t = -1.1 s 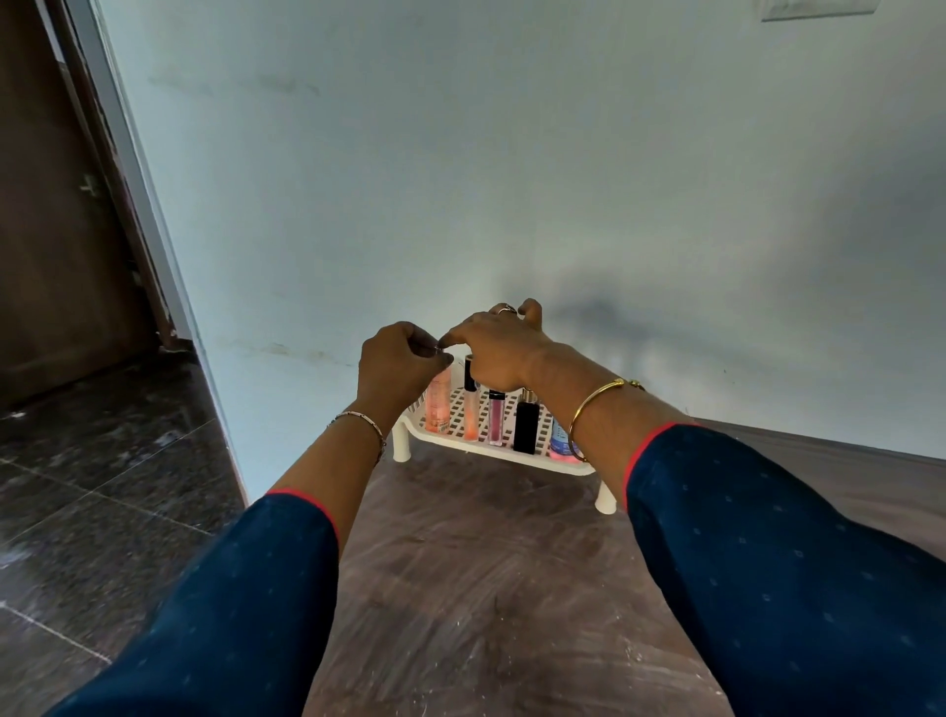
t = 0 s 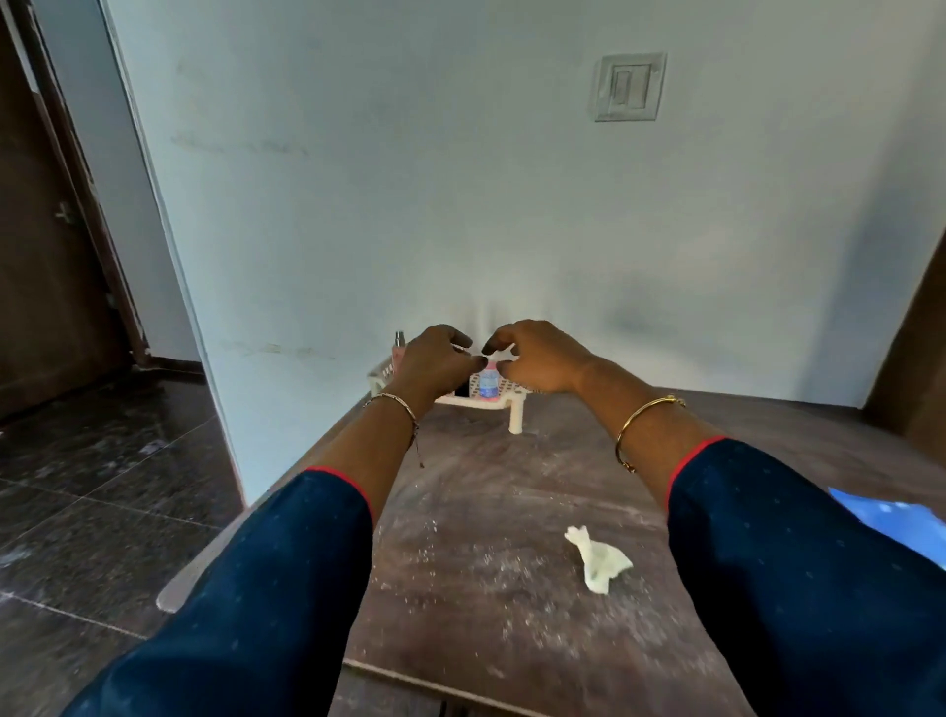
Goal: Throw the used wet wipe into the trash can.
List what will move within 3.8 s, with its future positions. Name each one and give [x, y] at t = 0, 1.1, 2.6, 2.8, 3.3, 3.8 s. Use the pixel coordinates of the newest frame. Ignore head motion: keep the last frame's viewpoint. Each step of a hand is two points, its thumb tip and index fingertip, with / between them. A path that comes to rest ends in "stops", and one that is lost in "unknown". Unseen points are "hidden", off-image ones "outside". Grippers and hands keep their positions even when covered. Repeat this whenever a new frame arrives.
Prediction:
crumpled white wet wipe: [599, 560] [600, 572] [874, 606] outside outside outside
left hand: [485, 360]/[470, 345] [600, 541]/[589, 537] [840, 598]/[844, 583] outside outside outside
right hand: [500, 367]/[484, 349] [607, 556]/[620, 552] [873, 588]/[871, 574] outside outside outside

